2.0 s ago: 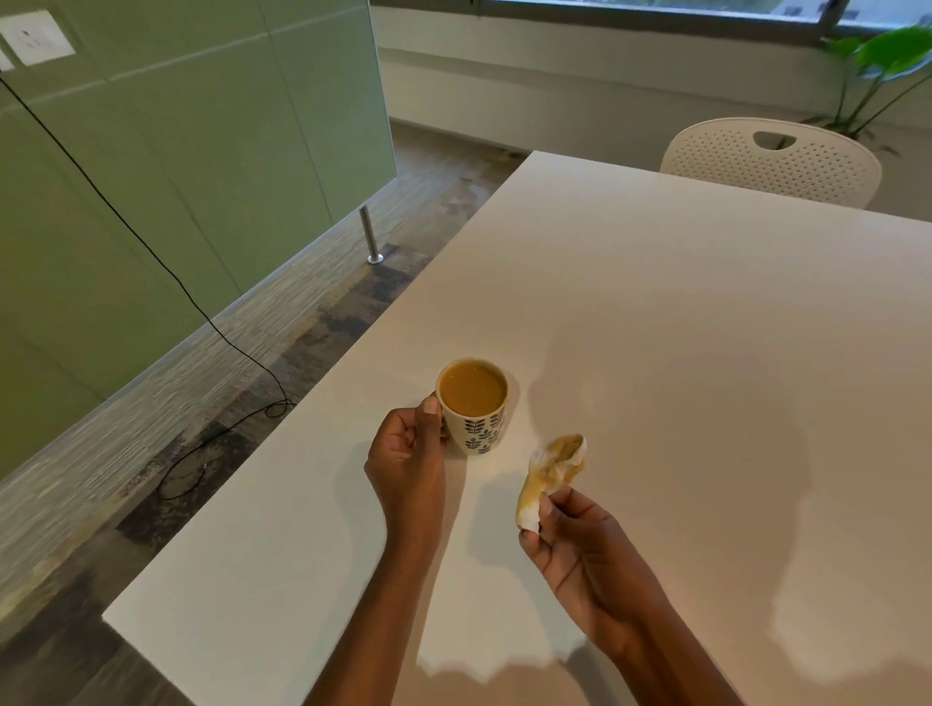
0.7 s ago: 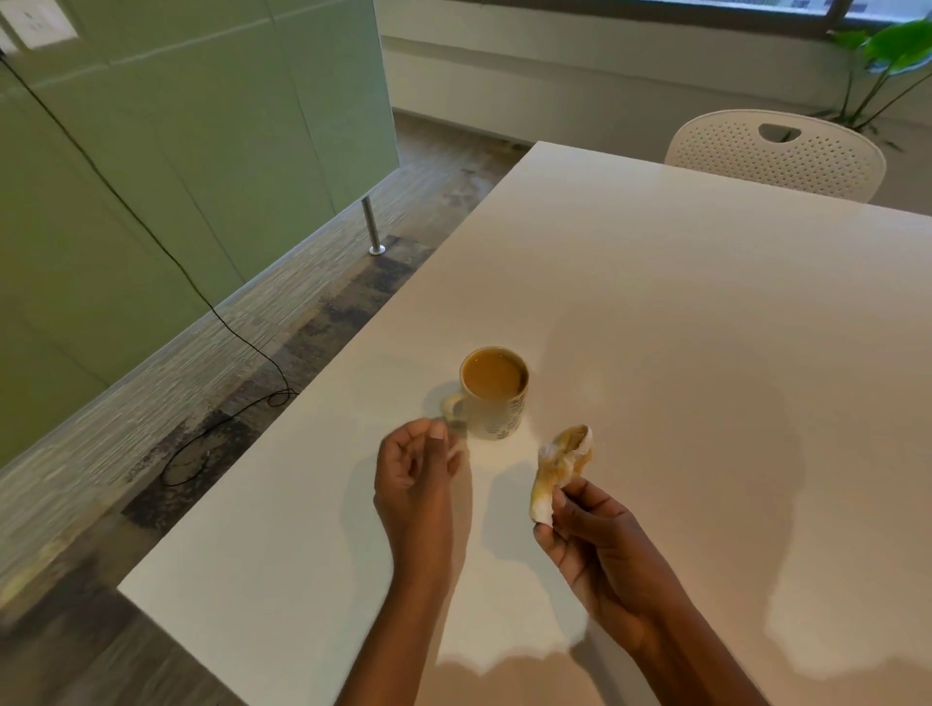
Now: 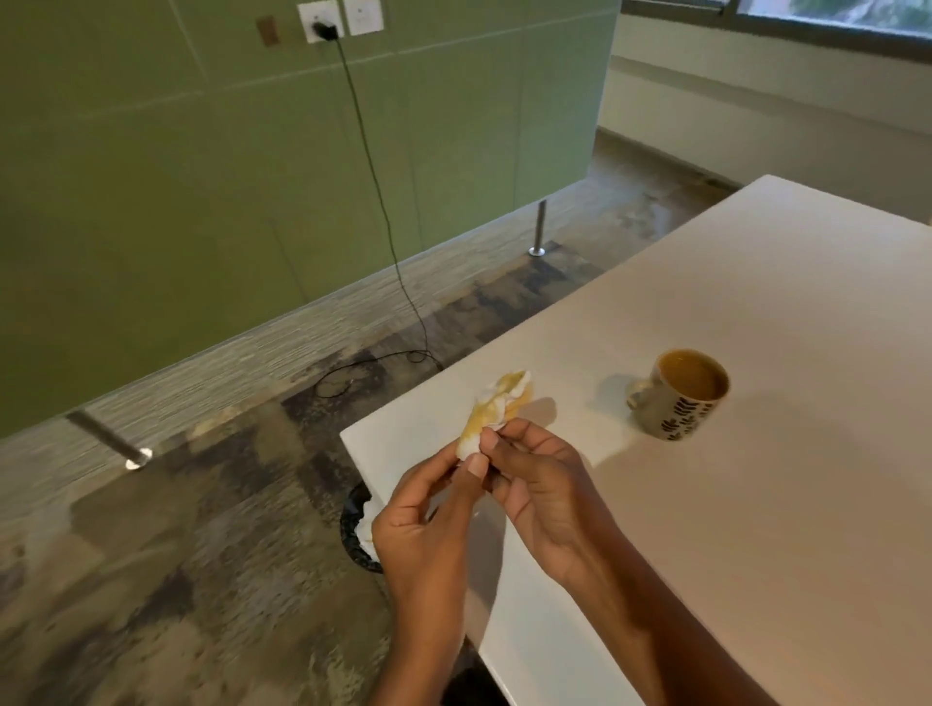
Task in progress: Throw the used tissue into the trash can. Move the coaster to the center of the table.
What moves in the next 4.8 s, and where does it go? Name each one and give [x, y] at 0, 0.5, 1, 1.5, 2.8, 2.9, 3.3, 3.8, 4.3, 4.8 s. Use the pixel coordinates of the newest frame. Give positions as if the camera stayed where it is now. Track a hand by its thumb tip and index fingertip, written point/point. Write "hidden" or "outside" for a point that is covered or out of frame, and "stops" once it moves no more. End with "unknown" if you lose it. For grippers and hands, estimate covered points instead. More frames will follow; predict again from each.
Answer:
coffee-stained white tissue: [495, 410] [301, 344] [316, 420] [336, 467] hidden hidden hidden hidden hidden hidden
left hand: [476, 462]/[462, 439] [281, 387]/[283, 381] [310, 437]/[313, 441] [340, 476]/[341, 480] [539, 235]/[567, 213] [603, 234]/[637, 207] outside outside outside outside
right hand: [486, 439]/[472, 429] [304, 366]/[300, 364] [326, 380]/[330, 387] [341, 389]/[355, 395] [546, 217]/[545, 219] [629, 210]/[627, 205] outside outside outside outside

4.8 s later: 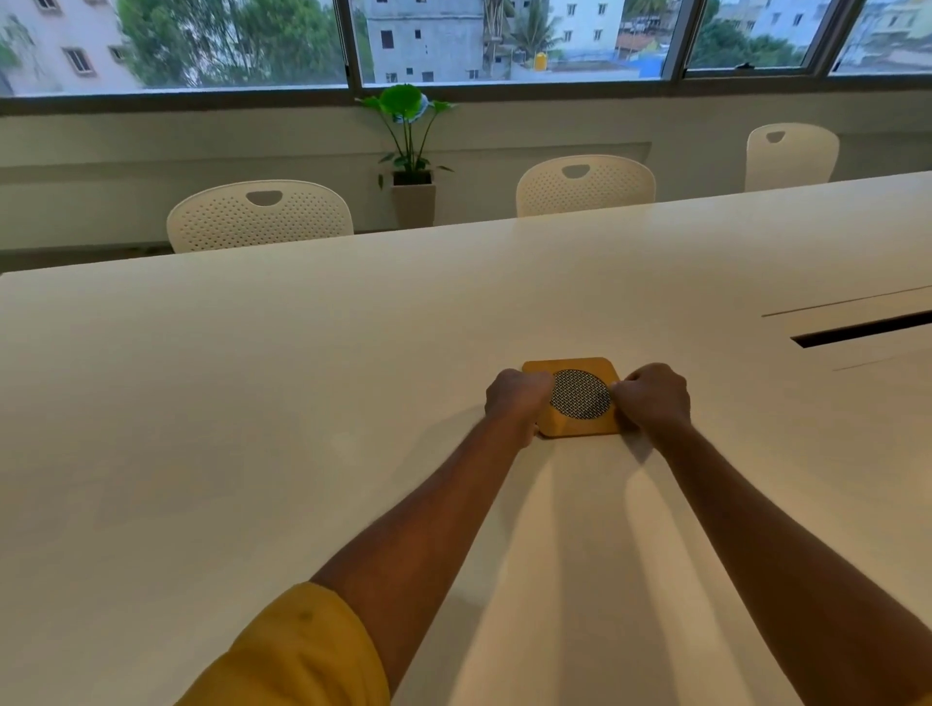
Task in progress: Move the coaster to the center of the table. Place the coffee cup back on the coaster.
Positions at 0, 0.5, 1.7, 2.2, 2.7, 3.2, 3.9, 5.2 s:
leaf-patterned coffee mug: outside outside outside outside outside outside outside [23, 552]
square wooden coaster with mesh center: [577, 396] [543, 391] [237, 537] [243, 548] [227, 556] [178, 590] stops
left hand: [544, 385]/[531, 389] [493, 390]/[488, 399] [166, 564]/[165, 562] [174, 572]/[179, 564] [169, 579]/[164, 576] outside outside outside
right hand: [618, 389]/[623, 402] [590, 387]/[592, 385] [306, 517]/[308, 512] [314, 528]/[317, 520] [313, 525]/[324, 507] outside outside outside

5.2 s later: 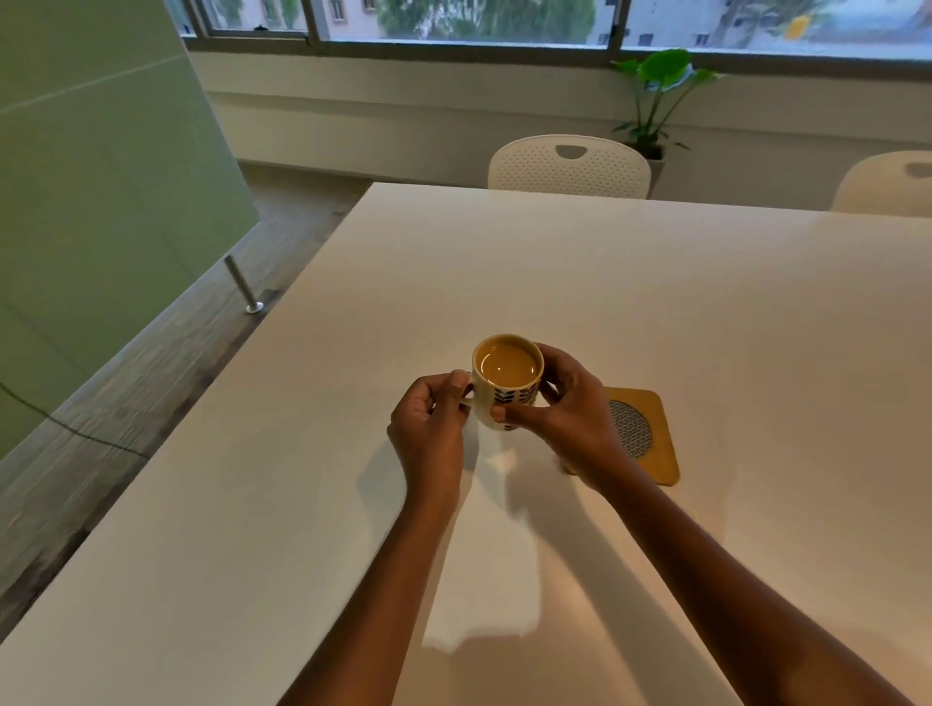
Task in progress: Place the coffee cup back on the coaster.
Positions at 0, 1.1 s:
leaf-patterned coffee mug: [507, 378] [623, 403]
left hand: [453, 374]/[460, 382] [583, 384]/[588, 390]
right hand: [497, 414]/[522, 349] [618, 422]/[657, 374]

